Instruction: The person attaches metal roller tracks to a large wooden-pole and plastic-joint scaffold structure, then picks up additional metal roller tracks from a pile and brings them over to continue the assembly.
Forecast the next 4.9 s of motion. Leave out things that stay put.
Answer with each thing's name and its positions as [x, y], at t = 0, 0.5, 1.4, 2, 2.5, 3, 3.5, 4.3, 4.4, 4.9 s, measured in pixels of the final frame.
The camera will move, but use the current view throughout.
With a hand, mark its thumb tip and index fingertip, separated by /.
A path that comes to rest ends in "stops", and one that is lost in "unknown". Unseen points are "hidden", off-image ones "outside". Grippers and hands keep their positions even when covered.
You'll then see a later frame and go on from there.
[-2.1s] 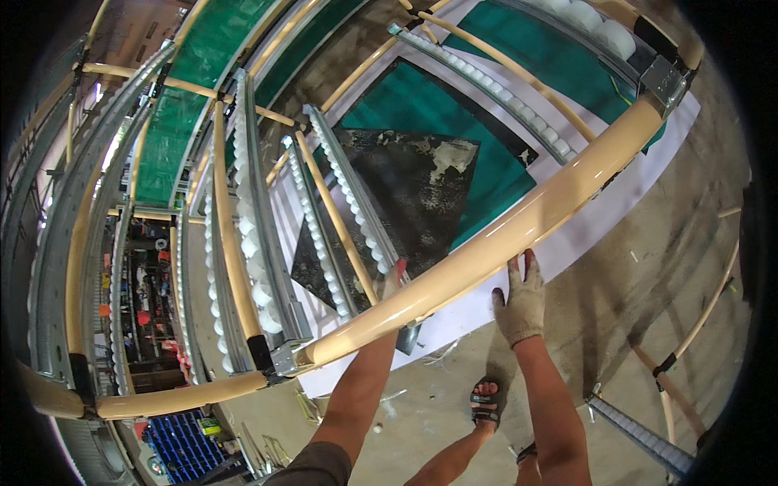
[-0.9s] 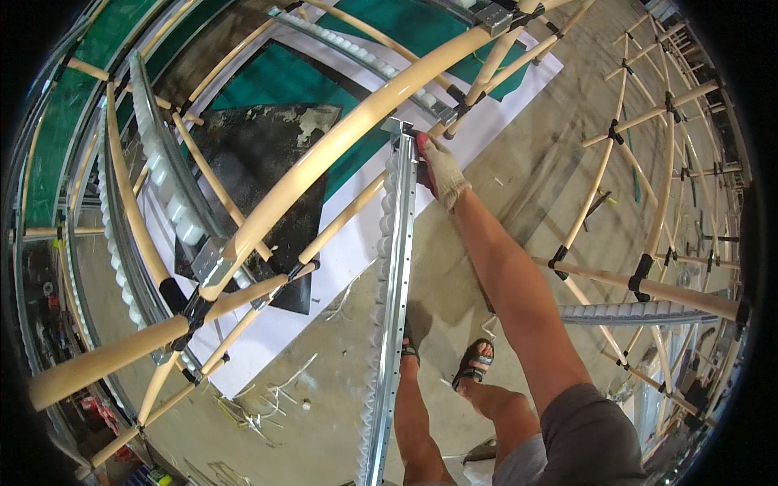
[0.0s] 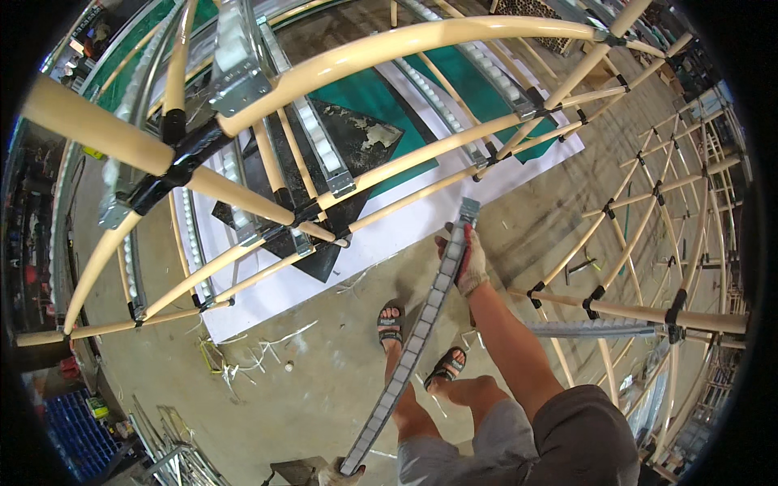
metal roller track with white rollers: [417, 338] [418, 347] [396, 226] [353, 153] [324, 135] [319, 124] [317, 125] [341, 160] [338, 167] [327, 154]
metal track end bracket: [469, 210] [462, 208] [334, 133] [272, 104] [262, 102] [266, 93] [268, 96] [262, 112] [260, 118] [267, 109]
left hand: [362, 470]/[343, 458] [379, 474]/[358, 470] [426, 329]/[403, 331] [405, 279]/[392, 269] [388, 233]/[391, 237] [397, 223]/[406, 224] [391, 220]/[398, 220] [382, 220]/[377, 218] [381, 220]/[376, 216] [353, 227]/[359, 213]
right hand: [469, 226]/[454, 227] [461, 228]/[445, 234] [397, 248]/[407, 223] [382, 138]/[383, 133] [338, 131]/[343, 125] [333, 130]/[342, 116] [336, 128]/[345, 115] [351, 178]/[354, 166] [347, 184]/[350, 173] [338, 190]/[340, 184]

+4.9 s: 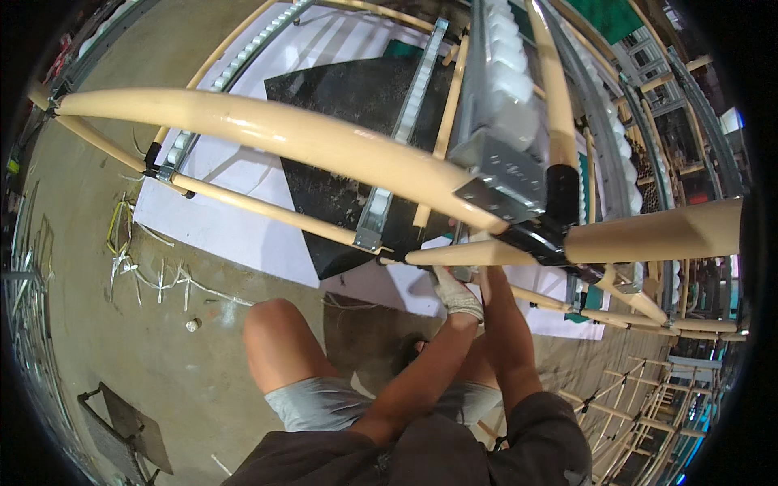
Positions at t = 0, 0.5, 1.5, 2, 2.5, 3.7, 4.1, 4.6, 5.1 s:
metal roller track with white rollers: [485, 164] [488, 140] [488, 125] [511, 128] [523, 293] [450, 403] [405, 416] [401, 303] [410, 94]
metal roller track with white rollers: [407, 122] [407, 122] [407, 122] [417, 95] [402, 96] [324, 103] stops
metal track end bracket: [489, 55] [505, 58] [506, 55] [522, 68] [537, 83] [514, 239] [410, 299] [388, 68] outside
left hand: [432, 261]/[445, 251] [415, 268]/[427, 255] [401, 266]/[404, 267] [402, 204]/[370, 182] [382, 199]/[369, 188] [461, 377]/[456, 372] [427, 419]/[411, 410] [403, 242]/[390, 238] [386, 218]/[372, 191]
right hand: [466, 212]/[467, 205] [454, 213]/[449, 208] [462, 182]/[450, 182] [504, 198]/[491, 192] [484, 397]/[487, 380] outside outside [383, 450]/[396, 431] [412, 219]/[421, 209]

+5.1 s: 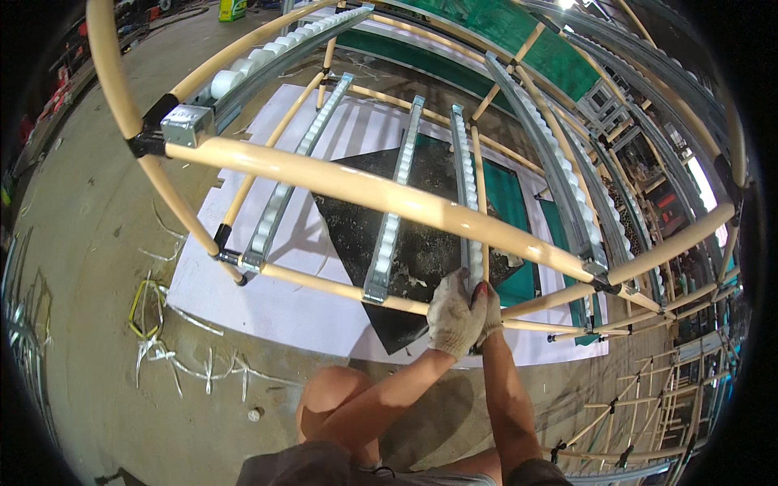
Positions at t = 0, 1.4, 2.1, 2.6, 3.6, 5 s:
metal roller track with white rollers: [467, 192] [466, 208] [456, 194] [458, 195] [464, 193] [442, 296]
metal roller track with white rollers: [400, 177] [400, 177] [401, 178] [412, 180] [410, 182] [451, 244]
metal track end bracket: [457, 109] [465, 125] [453, 114] [456, 114] [468, 97] [470, 135]
left hand: [482, 289]/[464, 271] [445, 249]/[427, 242] [396, 260]/[378, 244] [415, 257]/[408, 256] [418, 256]/[410, 257] [460, 277]/[431, 259]
right hand: [469, 288]/[469, 279] [450, 258]/[457, 251] [453, 247]/[448, 250] [448, 258]/[448, 261] [450, 278]/[449, 276] [447, 435]/[459, 405]

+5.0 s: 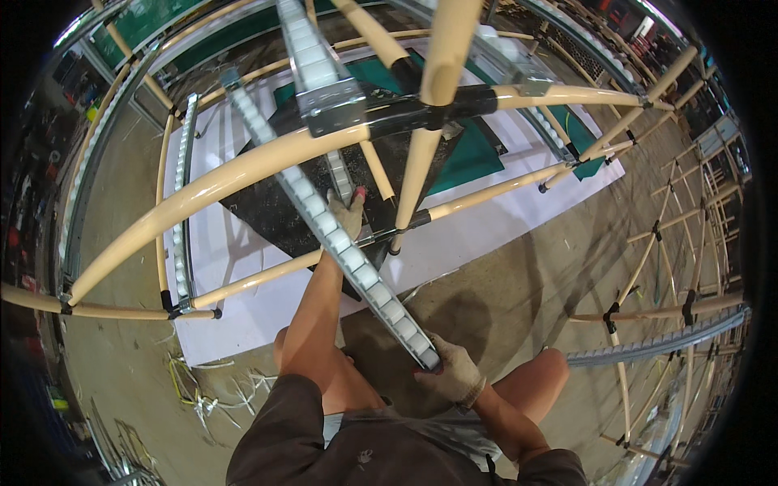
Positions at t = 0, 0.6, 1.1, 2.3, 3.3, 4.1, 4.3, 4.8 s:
metal roller track with white rollers: [328, 231] [354, 372] outside outside outside outside outside outside
metal roller track with white rollers: [337, 164] [317, 99] hidden hidden hidden hidden hidden hidden
metal track end bracket: [231, 80] [235, 223] [526, 395] [527, 289] [503, 418] [556, 463] [576, 477] outside
left hand: [364, 189]/[334, 190] [184, 229]/[206, 220] [439, 371]/[433, 380] [539, 298]/[532, 290] [505, 428]/[507, 404] [548, 477]/[551, 461] outside/[570, 476] [656, 401]/[662, 364]
right hand: [417, 373]/[422, 332] [529, 483]/[526, 450] unknown

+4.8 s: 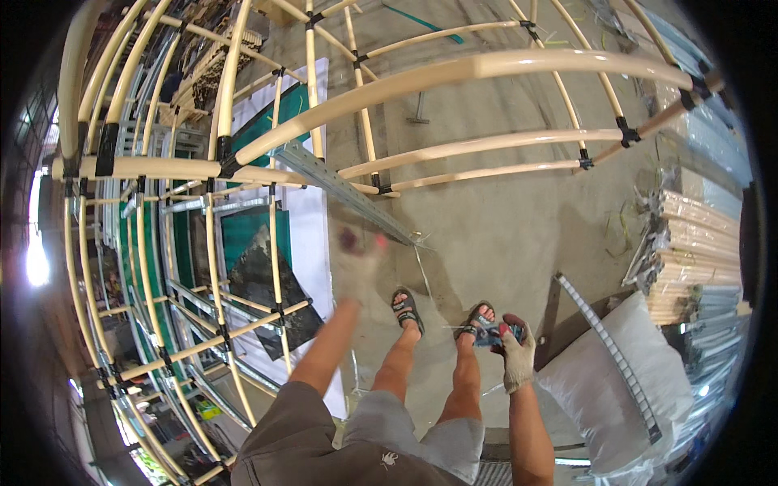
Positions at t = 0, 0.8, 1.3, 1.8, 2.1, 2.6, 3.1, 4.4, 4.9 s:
metal roller track with white rollers: [346, 194] [409, 282] [400, 280] [332, 357] [326, 362] [307, 333] [306, 329] [296, 298] [301, 290]
metal track end bracket: [494, 335] [513, 398] [441, 357] [273, 271] [253, 227] [207, 200] [203, 200] [178, 193] [178, 183]
left hand: [394, 244]/[358, 232] [351, 304]/[378, 298] [380, 333]/[380, 321] [306, 432]/[298, 417] [306, 467]/[298, 451] [311, 468]/[301, 453] [319, 470]/[307, 455] [327, 459]/[316, 444] [332, 454]/[320, 441]
right hand: [507, 329]/[510, 320] [513, 389]/[519, 384] [437, 356]/[447, 333] [265, 265]/[269, 250] [241, 222]/[247, 209] [202, 201]/[204, 191] [196, 199]/[201, 192] [172, 191]/[175, 184] [169, 176]/[178, 175]

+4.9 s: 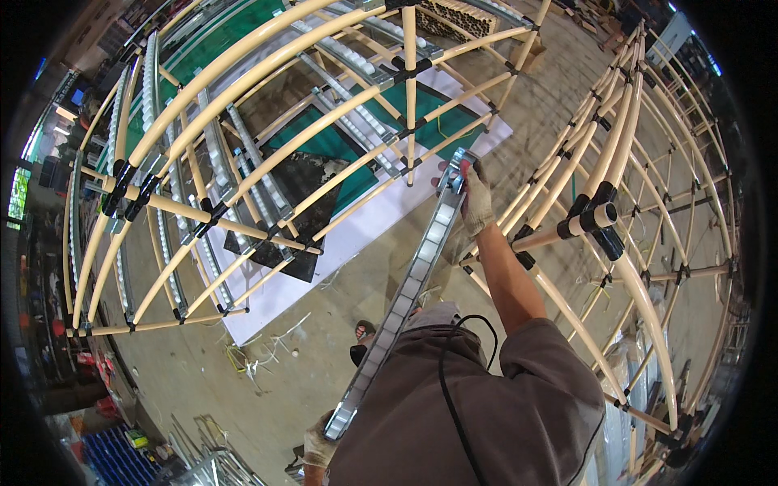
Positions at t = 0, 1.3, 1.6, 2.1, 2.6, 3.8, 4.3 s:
metal roller track with white rollers: [404, 298] [406, 310] [406, 319] [410, 311] [416, 302] [330, 320] [285, 344]
metal track end bracket: [459, 166] [468, 164] [468, 163] [463, 148] [474, 138] [301, 307] [269, 313]
left hand: [344, 429]/[334, 413] [354, 432]/[342, 416] [352, 437]/[338, 419] [350, 442]/[334, 429] [354, 440]/[340, 429] [354, 323]/[342, 316] [288, 310]/[265, 304]
right hand: [469, 161]/[459, 154] [475, 159]/[463, 156] [476, 157]/[462, 155] [483, 144]/[460, 135] [485, 134]/[469, 121] [305, 321]/[294, 285] [268, 311]/[257, 304]

